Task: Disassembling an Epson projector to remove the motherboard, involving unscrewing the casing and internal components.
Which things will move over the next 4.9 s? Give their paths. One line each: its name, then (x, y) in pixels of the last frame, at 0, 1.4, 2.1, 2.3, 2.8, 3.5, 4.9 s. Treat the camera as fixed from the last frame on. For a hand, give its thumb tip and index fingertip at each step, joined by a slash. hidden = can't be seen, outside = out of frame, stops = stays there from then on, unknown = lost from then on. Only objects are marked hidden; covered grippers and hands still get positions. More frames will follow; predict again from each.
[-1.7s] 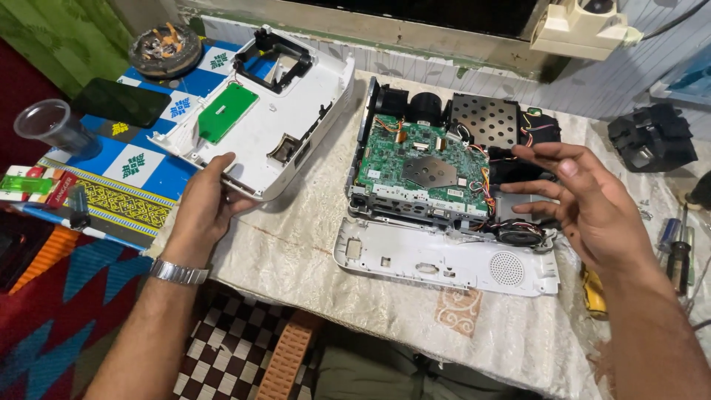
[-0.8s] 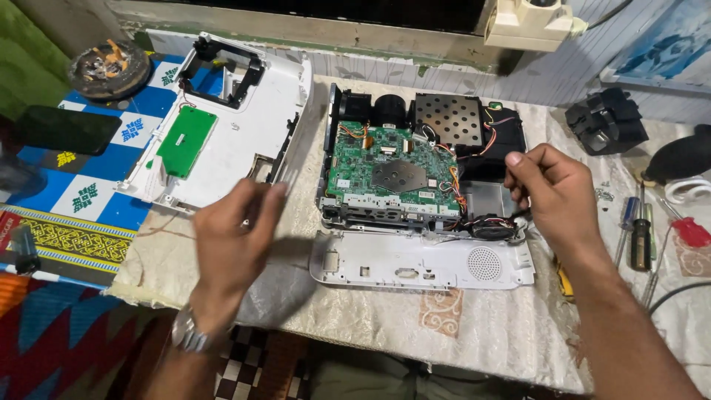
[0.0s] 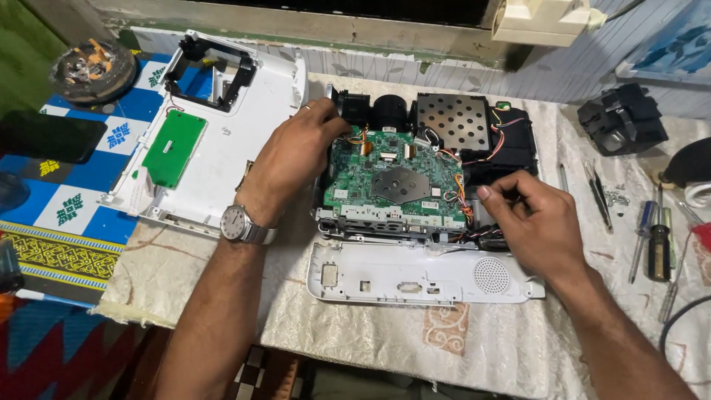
left hand: (333, 133)/(342, 138) (317, 139)/(347, 122) (342, 125)/(341, 127) (347, 142)/(341, 137) (341, 136)/(337, 133) (371, 144)/(374, 139) (404, 182)/(405, 180)
right hand: (486, 195)/(489, 200) (479, 197)/(486, 202) (479, 196)/(484, 200) (478, 195)/(484, 200) (478, 195)/(485, 201) (488, 186)/(488, 172) (461, 179)/(463, 179)

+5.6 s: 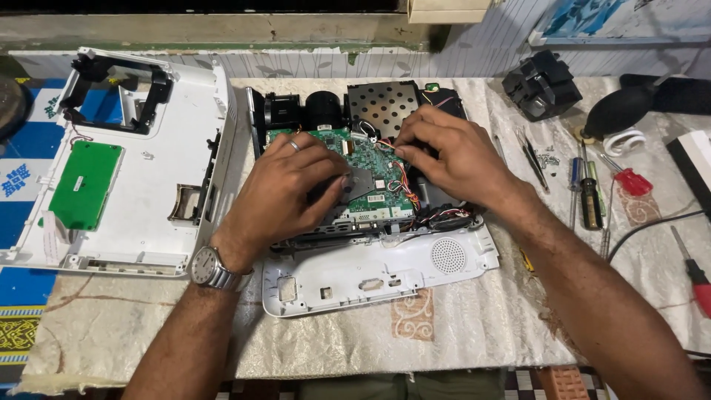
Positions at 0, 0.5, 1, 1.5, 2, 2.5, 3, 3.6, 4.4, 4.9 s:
left hand: (345, 181)/(346, 179) (348, 181)/(347, 180) (346, 182)/(345, 181) (346, 182)/(344, 182) (345, 180)/(344, 180) (345, 179)/(343, 182) (341, 181)/(339, 183) (340, 179)/(340, 183) (341, 179)/(341, 183) (284, 132)/(296, 133)
right hand: (400, 154)/(401, 147) (401, 147)/(401, 146) (413, 176)/(399, 172) (408, 180)/(403, 178) (406, 177)/(402, 180) (407, 177)/(403, 182) (408, 188)/(393, 184) (404, 182)/(396, 181) (409, 189)/(394, 179) (388, 128)/(378, 119)

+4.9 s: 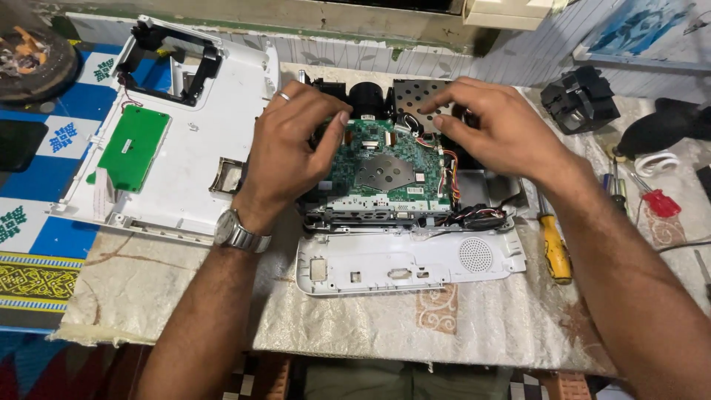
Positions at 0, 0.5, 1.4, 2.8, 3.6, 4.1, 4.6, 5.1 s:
left hand: (341, 115)/(350, 118) (375, 154)/(379, 134) (349, 124)/(360, 108) (341, 122)/(343, 111) (338, 120)/(340, 110) stops
right hand: (438, 122)/(429, 112) (401, 127)/(398, 119) (431, 115)/(431, 110) (362, 141)/(393, 135) (388, 129)/(382, 129) (390, 139)/(383, 135) (368, 139)/(380, 141) (369, 138)/(388, 138)

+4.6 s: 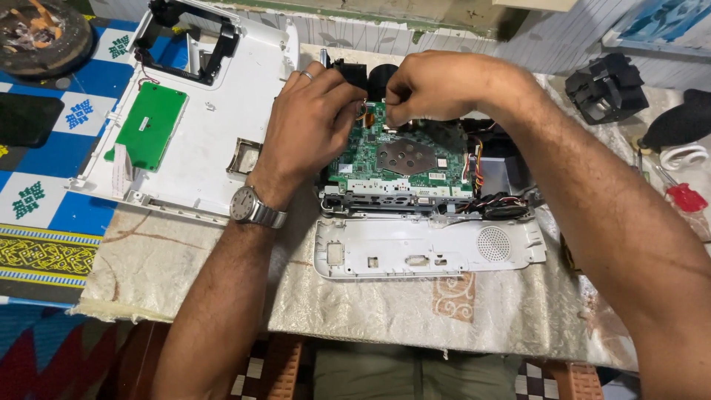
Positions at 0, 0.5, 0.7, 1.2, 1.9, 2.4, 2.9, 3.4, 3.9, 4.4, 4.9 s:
left hand: (360, 102)/(361, 94) (357, 102)/(359, 93) (355, 100)/(359, 92) (347, 100)/(351, 95) (328, 88)/(332, 79) (319, 89)/(327, 86) (326, 91)/(335, 83) (327, 94)/(336, 83) (342, 108)/(351, 105) (348, 115)/(362, 102) (365, 123)/(371, 128)
right hand: (390, 123)/(402, 126) (390, 122)/(410, 123) (388, 123)/(404, 124) (375, 121)/(371, 117) (365, 117)/(364, 118) (370, 103)/(343, 119) (374, 115)/(368, 121) (369, 115)/(352, 99) (370, 126)/(375, 114) (393, 104)/(393, 93) (407, 127)/(401, 125)

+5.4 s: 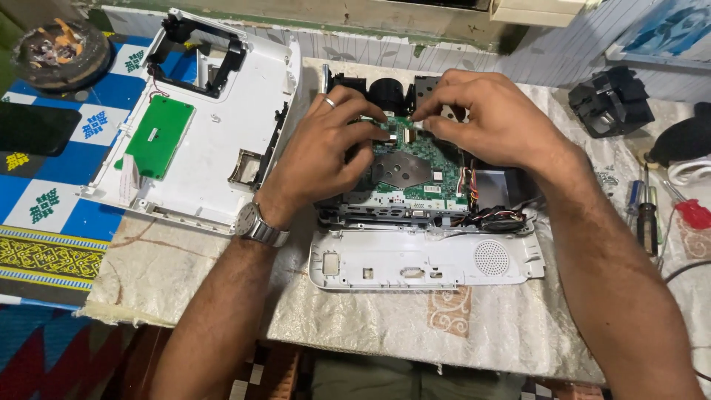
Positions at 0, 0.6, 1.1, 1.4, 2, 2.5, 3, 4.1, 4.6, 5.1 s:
left hand: (372, 146)/(384, 137) (371, 148)/(383, 133) (377, 146)/(386, 131) (378, 146)/(389, 132) (375, 144)/(387, 129) (370, 139)/(379, 124) (373, 140)/(384, 124) (375, 145)/(385, 130) (408, 184)/(416, 166) (411, 176)/(414, 163)
right hand: (424, 125)/(416, 117) (412, 143)/(415, 126) (426, 149)/(421, 129) (427, 143)/(423, 129) (415, 135)/(421, 130) (423, 128)/(421, 120) (432, 127)/(432, 115) (487, 127)/(481, 117) (517, 164)/(517, 167) (572, 218)/(594, 221)

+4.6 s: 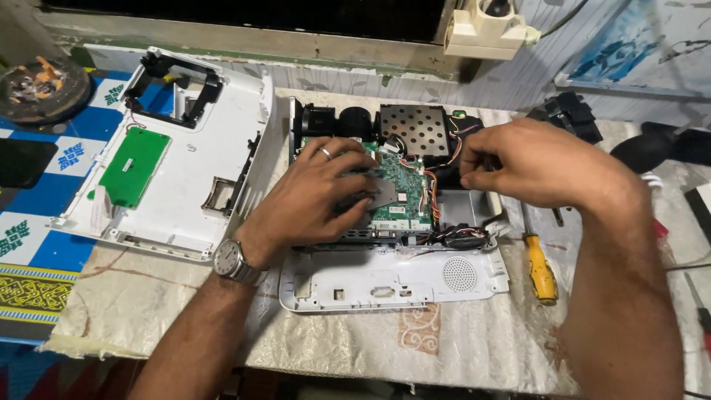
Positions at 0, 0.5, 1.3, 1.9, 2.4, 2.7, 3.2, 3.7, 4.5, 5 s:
yellow-handled screwdriver: (534, 251) (536, 257) (675, 128) (541, 142) (543, 170) (540, 161) (542, 167) (520, 163) (506, 174) (508, 173)
left hand: (371, 207)/(379, 189) (373, 199)/(377, 187) (386, 206)/(386, 196) (429, 226)/(435, 207) (453, 227)/(451, 226) (449, 225)/(456, 223) (446, 226)/(457, 221) (465, 228)/(458, 225) (449, 217)/(459, 220) (449, 219)/(461, 222)
right hand: (471, 186)/(473, 188) (530, 234)/(551, 237) outside (496, 142)/(540, 94) (487, 193)/(502, 155) (476, 194)/(509, 146) (488, 194)/(502, 154) (504, 201)/(481, 151) (514, 216)/(487, 173) (506, 219)/(489, 166)

